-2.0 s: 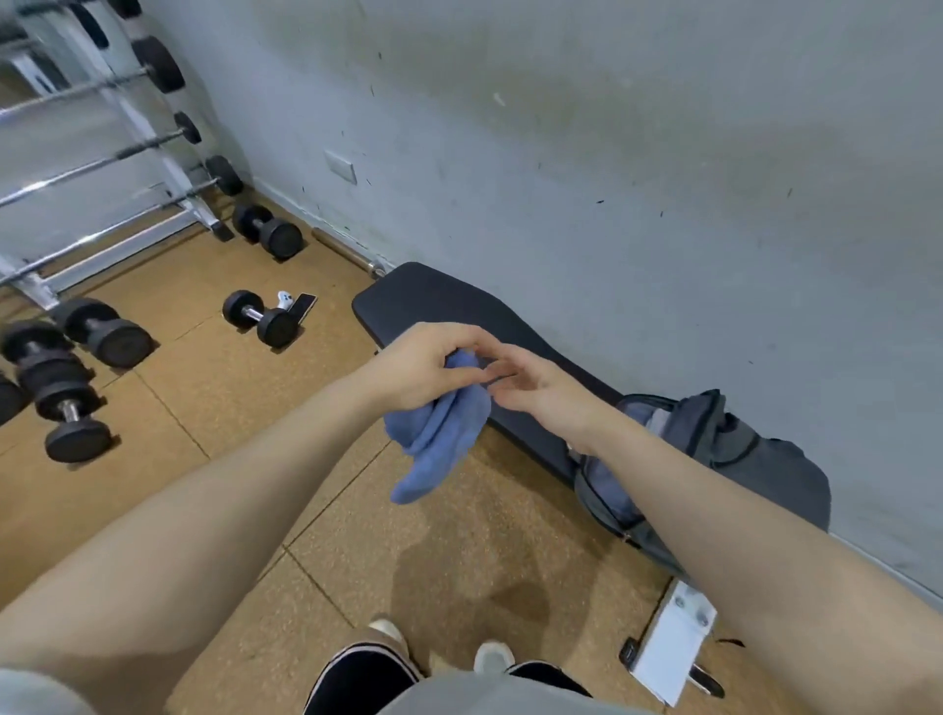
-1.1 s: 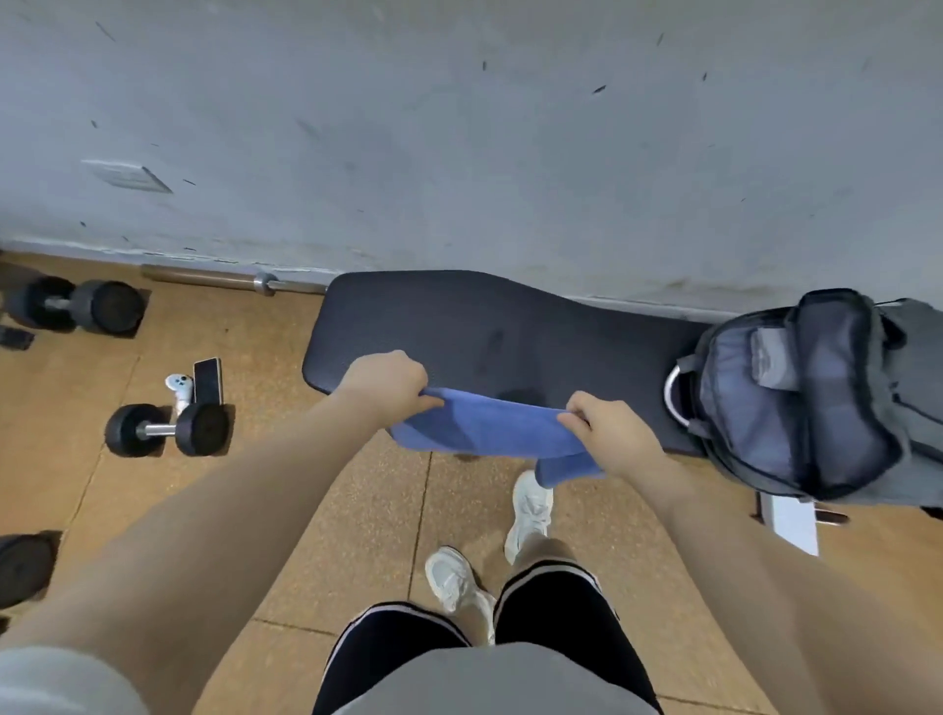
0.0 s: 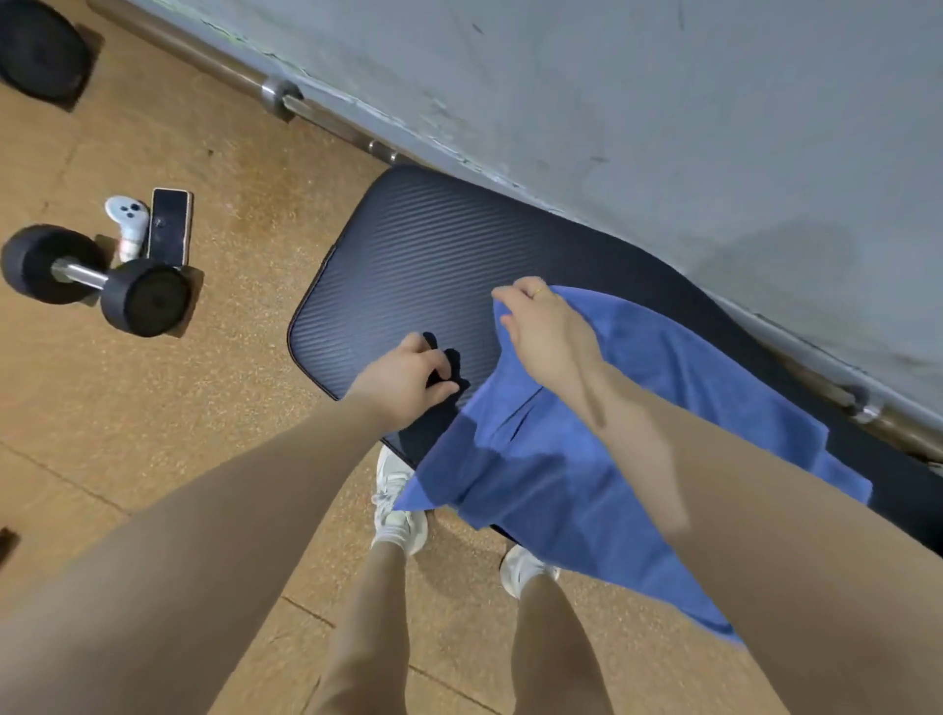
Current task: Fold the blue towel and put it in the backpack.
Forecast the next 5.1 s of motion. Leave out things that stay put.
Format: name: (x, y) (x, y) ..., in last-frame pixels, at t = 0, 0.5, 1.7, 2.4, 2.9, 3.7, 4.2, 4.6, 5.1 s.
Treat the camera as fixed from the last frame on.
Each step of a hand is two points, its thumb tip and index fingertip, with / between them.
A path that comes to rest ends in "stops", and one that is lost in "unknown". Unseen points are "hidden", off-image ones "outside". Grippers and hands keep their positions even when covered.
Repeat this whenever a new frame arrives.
blue towel: (597, 464) (545, 429) (550, 397) (675, 435) (608, 417) (481, 366) (467, 354) (468, 364) (507, 413)
left hand: (452, 384)/(441, 371) (473, 334)/(464, 325) (704, 470)/(709, 411) (774, 482)/(779, 375) (674, 420)/(679, 350) (397, 197)/(413, 167) (457, 226)/(432, 220) (451, 238)/(451, 233) (507, 322)/(503, 318)
right hand: (507, 315)/(503, 289) (495, 248)/(475, 239) (843, 503)/(865, 481) (935, 489)/outside (772, 463)/(743, 449) (464, 252)/(448, 256) (459, 221)/(467, 237) (446, 245)/(450, 252) (501, 311)/(515, 330)

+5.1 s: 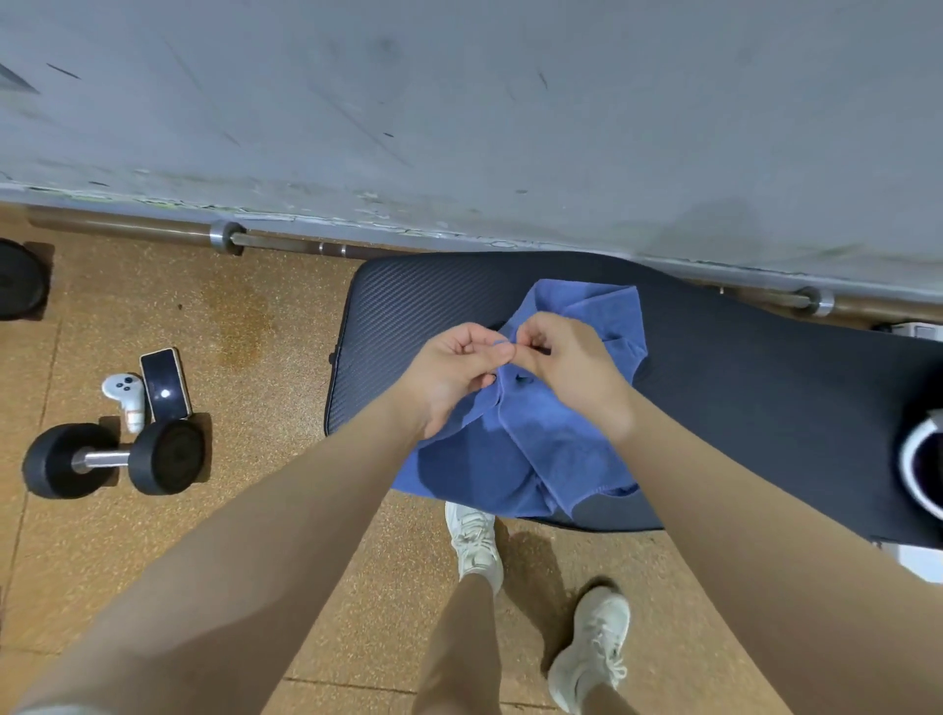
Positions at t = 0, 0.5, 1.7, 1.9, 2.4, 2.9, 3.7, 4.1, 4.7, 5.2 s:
blue towel: (538, 420) (714, 547) (641, 486) (619, 436) (619, 374) (637, 390) (660, 443) (656, 440) (654, 448) (652, 437)
left hand: (509, 351)/(506, 349) (690, 567)/(713, 605) (492, 383)/(518, 391) (487, 306)/(502, 309) (500, 359)/(493, 346) (531, 451)/(532, 465) (541, 526)/(548, 539) (530, 529)/(539, 543) (526, 535)/(542, 540) (542, 516)/(545, 524)
right hand: (500, 345)/(517, 355) (729, 583)/(755, 605) (814, 426)/(788, 424) (774, 345)/(760, 338) (727, 393)/(727, 366) (729, 476)/(736, 489) (554, 540)/(558, 515) (537, 534)/(553, 509) (532, 539)/(530, 525) (721, 558)/(746, 517)

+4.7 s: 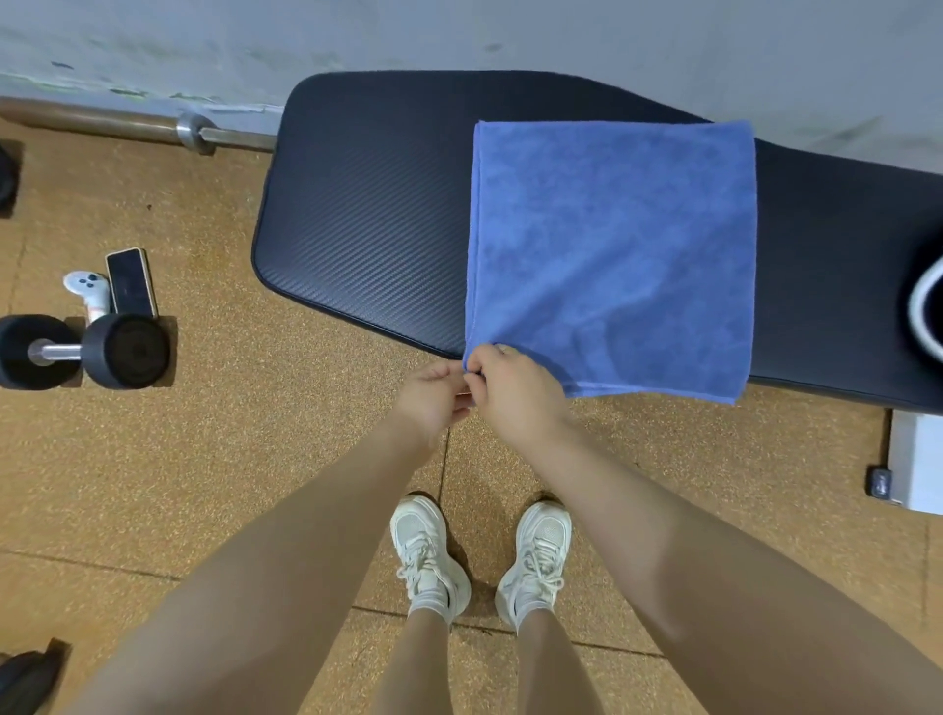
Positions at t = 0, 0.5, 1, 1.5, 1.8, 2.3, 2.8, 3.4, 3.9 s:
blue towel: (611, 258) (613, 258) (628, 264) (658, 317) (674, 282) (632, 261) (618, 261) (612, 269) (626, 266)
left hand: (467, 373)/(482, 372) (485, 351)/(488, 360) (490, 369)/(484, 368) (462, 409)/(487, 396) (476, 323)/(502, 315) (501, 212)/(505, 216) (497, 180)/(489, 187) (586, 312)/(559, 228) (653, 287)/(639, 221)
right hand: (470, 367)/(471, 360) (692, 409)/(724, 363) (793, 415)/(788, 386) (834, 456)/(821, 441) (866, 408)/(860, 396) (782, 248)/(775, 258) (773, 203)/(772, 219) (682, 277)/(707, 238) (736, 285)/(737, 299)

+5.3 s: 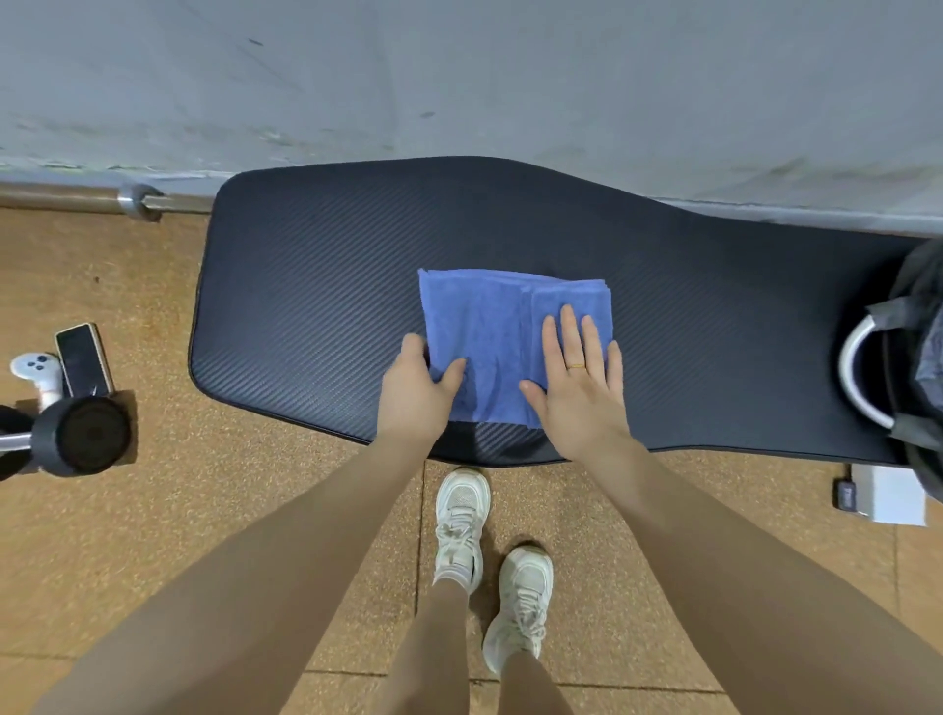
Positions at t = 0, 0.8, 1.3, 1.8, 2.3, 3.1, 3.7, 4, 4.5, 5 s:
blue towel: (508, 343) (564, 335) (568, 331) (736, 418) outside outside outside outside outside outside
gray backpack: (914, 369) (914, 369) (914, 369) (914, 369) (914, 369) outside outside outside outside outside
left hand: (459, 356)/(437, 360) (582, 395)/(574, 368) (592, 438)/(597, 310) (707, 458)/(718, 380) outside outside outside outside outside outside
right hand: (524, 375)/(555, 313) (592, 356)/(613, 328) (583, 387)/(620, 364) (790, 406)/(803, 417) outside outside outside outside outside outside

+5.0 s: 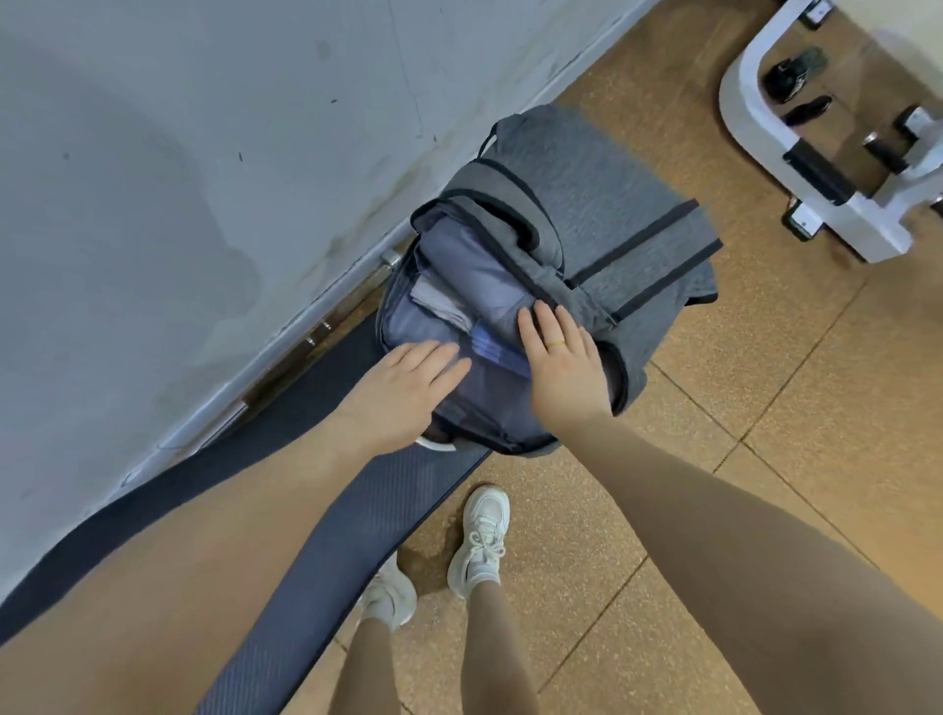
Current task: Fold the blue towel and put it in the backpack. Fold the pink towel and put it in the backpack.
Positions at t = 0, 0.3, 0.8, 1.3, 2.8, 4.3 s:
gray backpack: (545, 273) (552, 265) (519, 264) stops
left hand: (418, 396)/(450, 362) (451, 343)/(475, 309) outside outside outside unknown
right hand: (545, 364)/(529, 303) (584, 380)/(548, 340) outside outside outside unknown

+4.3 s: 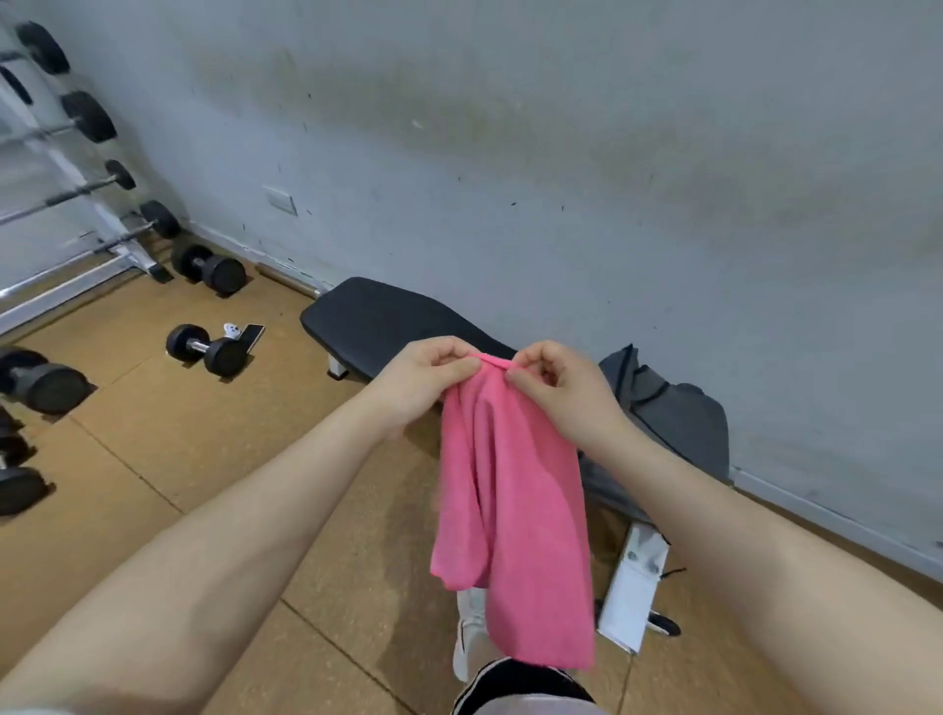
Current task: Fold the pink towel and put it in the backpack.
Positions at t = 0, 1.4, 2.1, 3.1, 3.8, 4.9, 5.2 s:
pink towel: (513, 501) (421, 342) (430, 356) (360, 333) (372, 338) (403, 344) (408, 345)
left hand: (480, 362)/(490, 368) (358, 278)/(354, 285) (354, 341)/(356, 329) (310, 280)/(311, 279) (403, 336)/(415, 327) (449, 352)/(456, 332) (433, 339)/(442, 325)
right hand: (505, 370)/(507, 371) (445, 305)/(445, 310) (372, 327)/(370, 326) (352, 270)/(355, 260) (437, 349)/(450, 349) (482, 378)/(486, 380) (475, 367)/(487, 367)

